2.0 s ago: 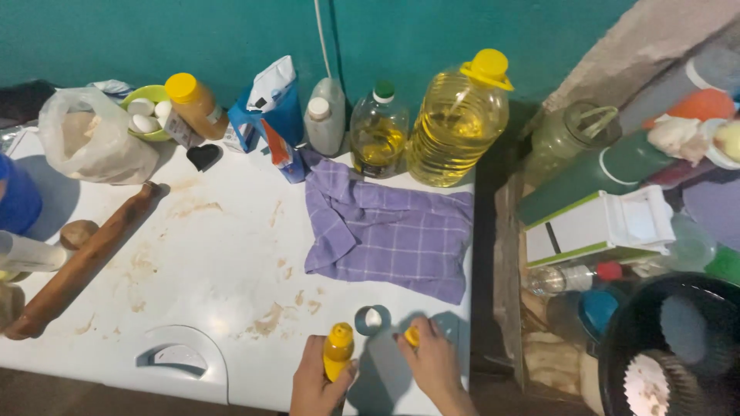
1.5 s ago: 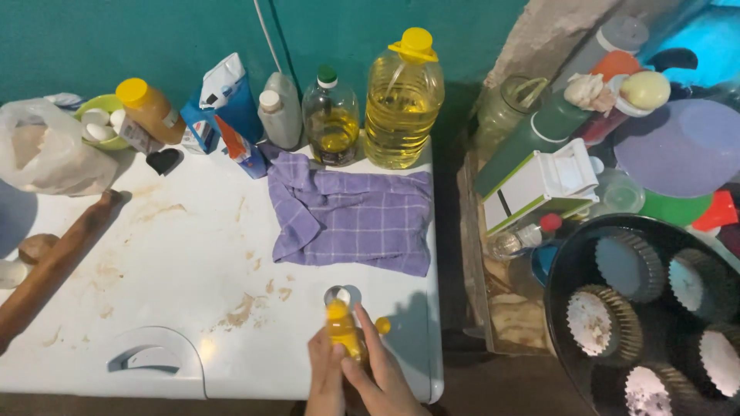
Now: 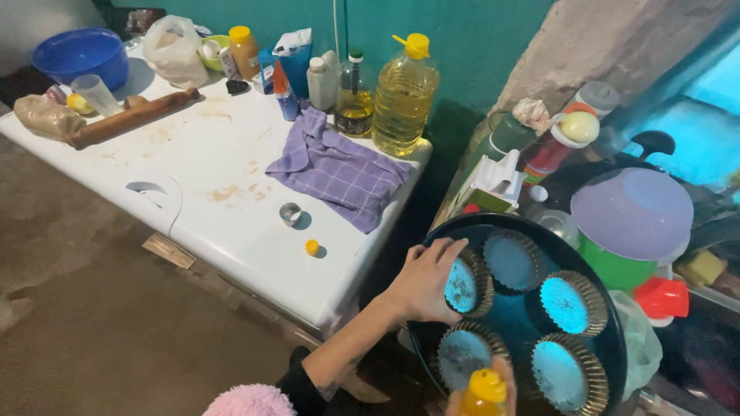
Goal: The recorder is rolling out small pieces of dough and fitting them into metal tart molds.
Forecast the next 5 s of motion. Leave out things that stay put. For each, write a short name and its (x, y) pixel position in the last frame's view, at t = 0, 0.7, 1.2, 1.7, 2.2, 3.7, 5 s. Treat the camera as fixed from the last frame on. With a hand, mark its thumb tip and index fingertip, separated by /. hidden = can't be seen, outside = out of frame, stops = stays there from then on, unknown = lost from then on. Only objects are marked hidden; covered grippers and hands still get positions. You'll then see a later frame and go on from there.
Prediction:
yellow cooking spray can: (486, 395) (429, 339) (443, 326) (618, 392) outside outside (645, 392)
fluted metal tart mold: (466, 284) (385, 289) (394, 276) (472, 282) (489, 275) stops
fluted metal tart mold: (471, 357) (471, 357) (471, 357) (471, 357) (498, 358) (552, 367) (662, 404)
fluted metal tart mold: (569, 374) (569, 374) (569, 374) (569, 374) (569, 374) (569, 374) (628, 340)
left hand: (458, 323)/(463, 240) (390, 337)/(344, 257) (395, 326)/(352, 241) (469, 321)/(457, 234) (478, 338)/(462, 327) (528, 325)/(511, 312) (585, 316)/(578, 320)
right hand: (627, 410)/(623, 387) (419, 360)/(431, 317) (432, 343)/(447, 306) (609, 378)/(678, 352) outside/(734, 383) outside/(685, 394) (615, 406)/(648, 369)

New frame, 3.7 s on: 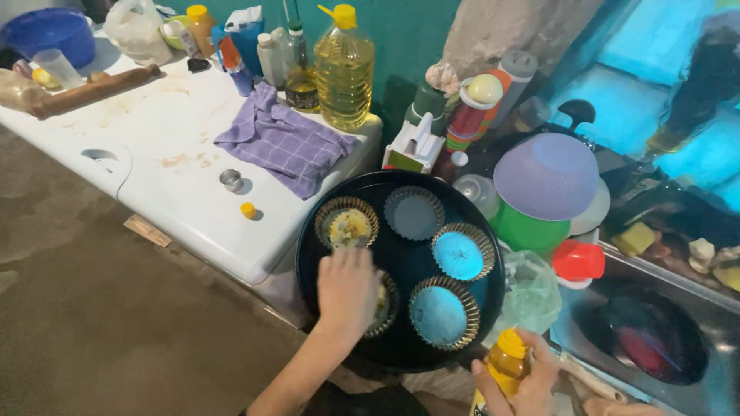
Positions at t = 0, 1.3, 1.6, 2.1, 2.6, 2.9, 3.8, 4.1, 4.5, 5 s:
yellow cooking spray can: (503, 370) (478, 331) (497, 344) (515, 352) (518, 332) (527, 334) (526, 324) (471, 306) (483, 287) (482, 309)
fluted metal tart mold: (444, 313) (430, 274) (434, 298) (433, 323) stops
fluted metal tart mold: (414, 213) (414, 213) (414, 213) (414, 213) (414, 213) (414, 213) (417, 218) (432, 231) (424, 229) (416, 216)
left hand: (381, 273)/(366, 261) (401, 254)/(394, 259) (405, 268)/(399, 268) (441, 257)/(421, 256) (442, 256)/(432, 253) (443, 243)/(430, 250) (415, 254)/(415, 172) (416, 278)/(434, 185) (413, 279)/(418, 178) (414, 246)/(403, 171)
right hand: (476, 366)/(524, 336) (446, 343)/(472, 308) (462, 352)/(495, 317) (478, 354)/(520, 324) (475, 331)/(507, 300) (482, 332)/(517, 305) (483, 333)/(525, 296) (439, 318)/(465, 275) (443, 308)/(474, 279) (454, 318)/(514, 279)

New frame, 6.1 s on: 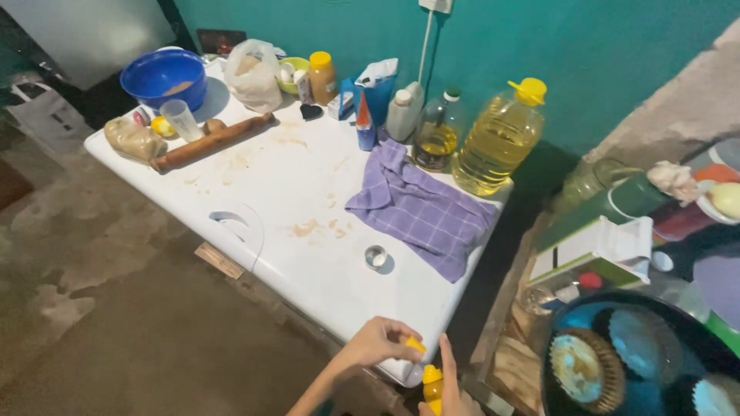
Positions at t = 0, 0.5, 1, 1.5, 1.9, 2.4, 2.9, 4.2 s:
yellow cooking spray can: (434, 391) (404, 339) (398, 269) (247, 109) (234, 89) (241, 83) stops
small yellow cap: (414, 347) (394, 296) (396, 232) (227, 78) (223, 66) (229, 58) stops
left hand: (415, 348)/(415, 335) (399, 312)/(403, 306) (365, 274)/(377, 232) (256, 112)/(236, 89) (246, 87)/(227, 78) (373, 62)/(371, 52) (401, 26)/(415, 29) (368, 59)/(340, 13)
right hand: (422, 401)/(447, 341) (396, 347)/(399, 288) (378, 260)/(409, 233) (355, 195)/(393, 171) (382, 257)/(409, 230) (352, 113)/(346, 115) (302, 96)/(261, 79) (430, 44)/(410, 43)

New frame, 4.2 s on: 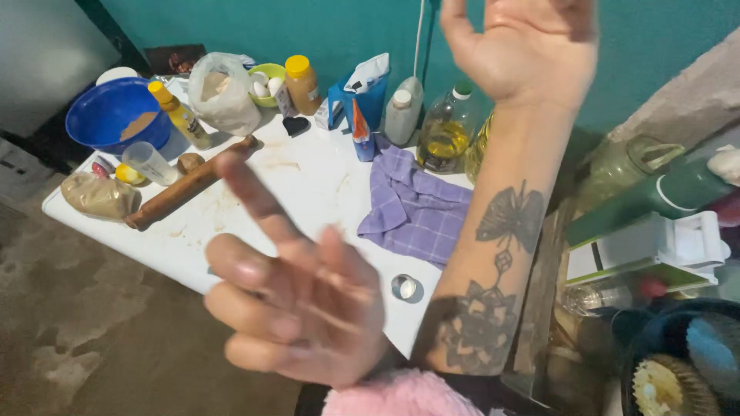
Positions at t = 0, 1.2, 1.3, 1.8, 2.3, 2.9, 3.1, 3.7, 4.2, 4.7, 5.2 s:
small metal ring cutter: (404, 287) (404, 287) (404, 287) (404, 287) (389, 264) (309, 209) stops
purple checked towel: (414, 208) (446, 218) (442, 228) (459, 177) (442, 181) stops
piece of brown dough: hidden hidden hidden (474, 233) (457, 229) (408, 270) (397, 266) (392, 261) (400, 277) (421, 285) (389, 261)
left hand: (391, 98)/(354, 52) (375, 225)/(362, 215) (374, 224)/(364, 216) (412, 175)/(400, 157) (392, 278)/(395, 250) (319, 221)/(304, 197) (307, 225)/(284, 205) (203, 209)/(177, 194) (336, 282)/(323, 250) (375, 291)/(377, 260) (250, 215)/(237, 201)
right hand: (481, 68)/(456, 74) (489, 284)/(498, 284) (494, 292)/(498, 295) (526, 206)/(536, 200) (451, 239)/(450, 224) (401, 287)/(406, 269) (395, 284)/(407, 251) (371, 303)/(391, 264) (395, 286)/(409, 280) (424, 290)/(431, 288) (374, 301)/(386, 265)

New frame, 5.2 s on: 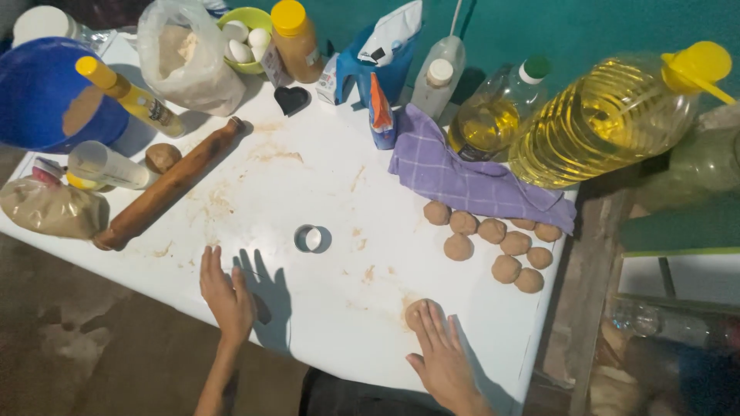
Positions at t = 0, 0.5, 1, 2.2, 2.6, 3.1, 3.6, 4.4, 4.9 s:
piece of brown dough: (423, 314) (428, 319) (431, 319) (434, 315) (424, 339) (437, 328) (445, 317) (445, 324) (440, 346)
wooden rolling pin: (171, 184) (188, 198) (254, 262) (415, 321) (411, 352) (355, 395) (428, 336) (429, 319) (428, 350)
left hand: (239, 266)/(219, 247) (193, 220)/(155, 203) (248, 296)/(220, 271) (409, 330)/(386, 296) (380, 356)/(385, 331) (316, 410)/(323, 376) (406, 343)/(404, 314) (413, 310)/(390, 274) (393, 356)/(397, 328)
right hand: (407, 357)/(418, 312) (411, 370)/(421, 324) (469, 349)/(497, 318) (459, 344)/(489, 307) (435, 349)/(436, 333) (458, 322)/(452, 313) (477, 357)/(488, 321) (469, 325)/(493, 291) (445, 372)/(451, 335)

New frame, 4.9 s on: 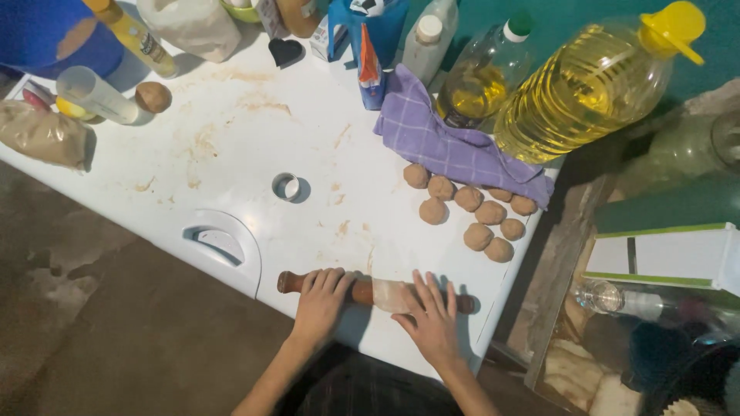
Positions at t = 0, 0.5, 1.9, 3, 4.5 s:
piece of brown dough: (393, 296) (398, 300) (379, 271) (377, 282) (383, 274)
wooden rolling pin: (377, 294) (348, 328) (376, 261) (353, 270) (228, 190)
left hand: (344, 297)/(351, 271) (311, 331)/(328, 303) (361, 238)/(343, 226) (339, 301)/(322, 272) (317, 258)/(304, 224)
right hand: (394, 319)/(403, 284) (421, 279)/(409, 278) (423, 257)/(443, 229) (385, 272)/(386, 284) (371, 276)/(376, 269)

